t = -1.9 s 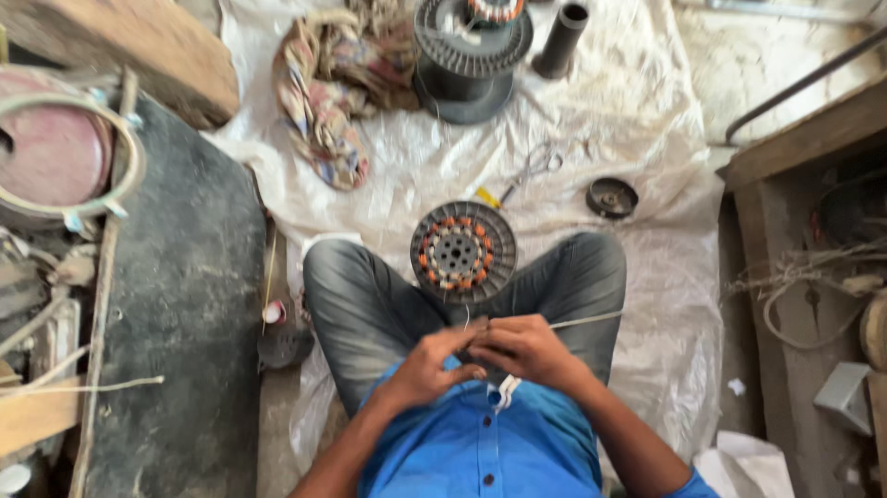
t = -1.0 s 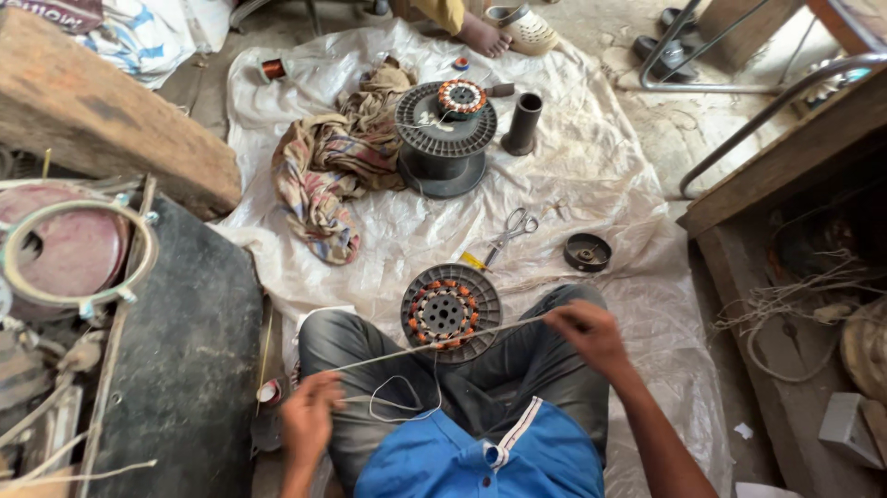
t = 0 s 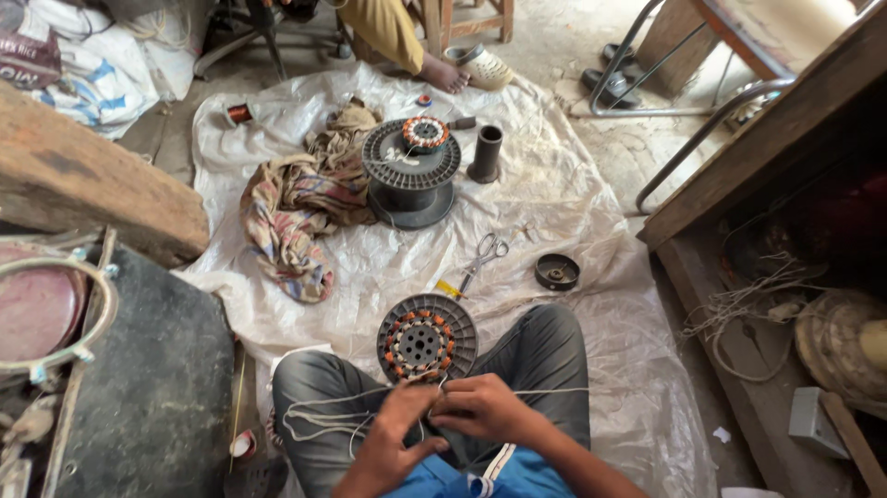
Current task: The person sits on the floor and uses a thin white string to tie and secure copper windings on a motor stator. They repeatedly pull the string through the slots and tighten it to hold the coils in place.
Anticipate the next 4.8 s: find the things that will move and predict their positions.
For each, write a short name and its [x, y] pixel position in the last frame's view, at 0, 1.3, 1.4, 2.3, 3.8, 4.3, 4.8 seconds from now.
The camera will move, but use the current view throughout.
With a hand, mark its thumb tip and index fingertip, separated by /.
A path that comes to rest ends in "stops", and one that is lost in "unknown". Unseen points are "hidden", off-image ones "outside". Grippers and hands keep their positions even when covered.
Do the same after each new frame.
thin white string: [432, 389] [427, 390] [432, 401] [357, 407] [348, 421] stops
left hand: [434, 433]/[426, 390] [384, 394]/[366, 366] [438, 424]/[426, 379] [442, 430]/[428, 382] [445, 421]/[453, 423] [428, 421]/[427, 405] [426, 415]/[424, 409]
right hand: [440, 421]/[442, 413] [469, 395]/[469, 387] [450, 416]/[449, 407] [459, 411]/[457, 403] [460, 400]/[455, 399] [463, 406]/[461, 394] [451, 415]/[452, 406]

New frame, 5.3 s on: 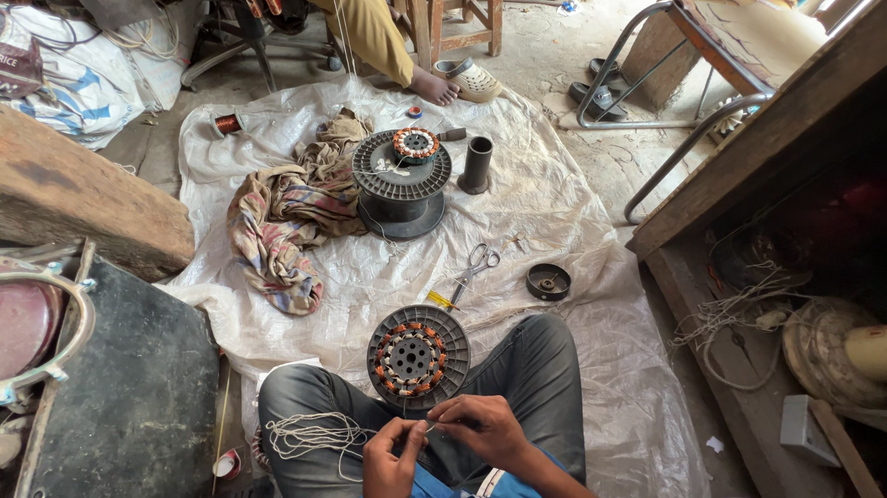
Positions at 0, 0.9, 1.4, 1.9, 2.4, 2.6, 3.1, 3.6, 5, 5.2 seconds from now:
thin white string: [333, 436] [334, 434] [333, 433] [334, 441] [343, 437] [344, 439] [353, 437] [348, 439] [374, 437] [417, 423]
left hand: [422, 425]/[423, 433] [404, 426]/[400, 423] [411, 427]/[408, 424] [417, 415]/[414, 401] [442, 462]/[444, 457] [442, 461]/[441, 455] [458, 474]/[460, 462] [412, 442]/[412, 432] [418, 458]/[431, 454] [421, 456]/[432, 451]
right hand: [441, 429]/[447, 420] [430, 384]/[433, 377] [426, 381]/[429, 376] [420, 393]/[422, 385] outside outside outside outside [524, 387]/[517, 355] [466, 431]/[469, 420]

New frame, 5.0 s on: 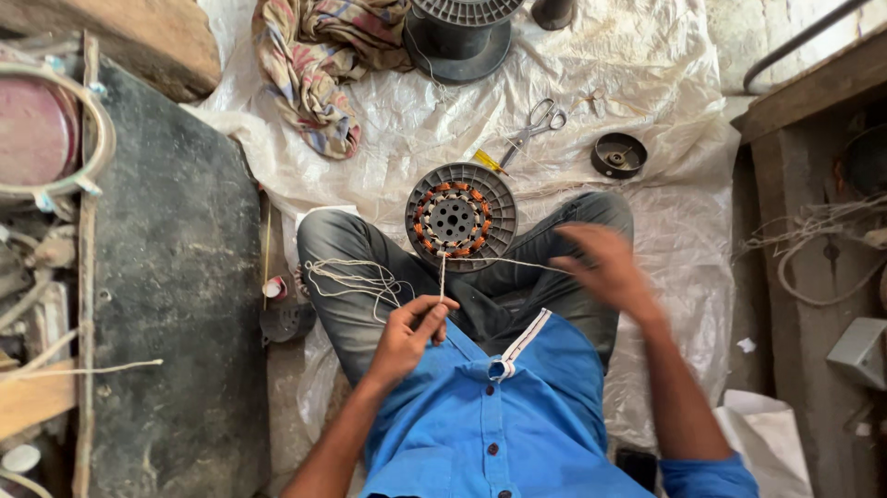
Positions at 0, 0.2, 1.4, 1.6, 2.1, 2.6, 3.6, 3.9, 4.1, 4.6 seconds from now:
thin white string: [402, 286] [446, 280] [443, 276] [444, 265] [448, 264] [459, 259] [480, 251] [469, 255] [461, 249] [450, 241]
left hand: [444, 313]/[457, 311] [447, 312]/[459, 309] [450, 316]/[457, 311] [446, 313]/[453, 309] [452, 321]/[460, 318] [435, 317]/[445, 312] [441, 237]/[439, 227] [438, 262]/[444, 249] stops
right hand: [564, 265]/[566, 232] [493, 295]/[497, 285] [559, 251]/[569, 219] [522, 293]/[516, 290] [535, 276]/[544, 245] [662, 226]/[678, 205] [460, 268]/[459, 258] [459, 272]/[459, 264] [452, 263]/[456, 255] [452, 239]/[455, 231]

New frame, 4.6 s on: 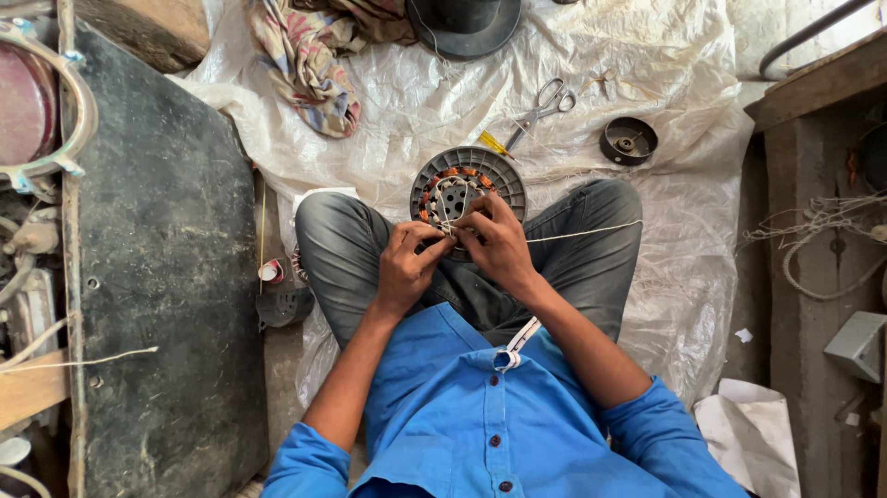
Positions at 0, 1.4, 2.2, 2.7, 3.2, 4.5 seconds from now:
thin white string: [457, 235] [485, 263] [458, 286] stops
right hand: [460, 232]/[463, 225] [496, 270]/[495, 266] [463, 302]/[456, 295] [465, 299]/[459, 293] [461, 296]/[456, 289] [458, 296]/[454, 289]

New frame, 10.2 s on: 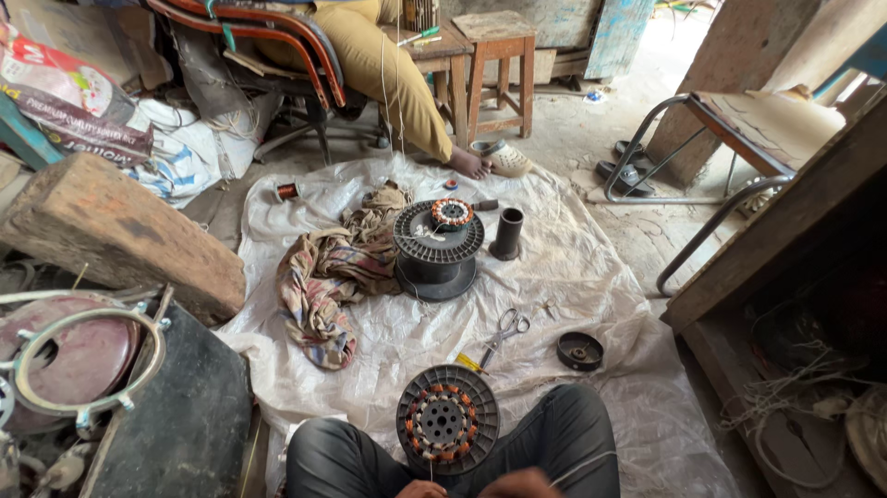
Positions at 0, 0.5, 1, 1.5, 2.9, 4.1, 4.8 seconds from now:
thin white string: [571, 469] [480, 492] [481, 452] [444, 451] [459, 477] [436, 480] [379, 476]
left hand: outside/[465, 479] [444, 496]/[438, 463] [355, 482]/[334, 454] [363, 497]/[374, 479] outside/[451, 488] [409, 481]/[398, 441] [384, 480]/[362, 443]
right hand: [497, 492]/[493, 488] [509, 483]/[509, 481] [576, 403]/[578, 398] [515, 436]/[515, 430] [484, 478]/[483, 470] [484, 479]/[486, 473] [502, 461]/[502, 455]

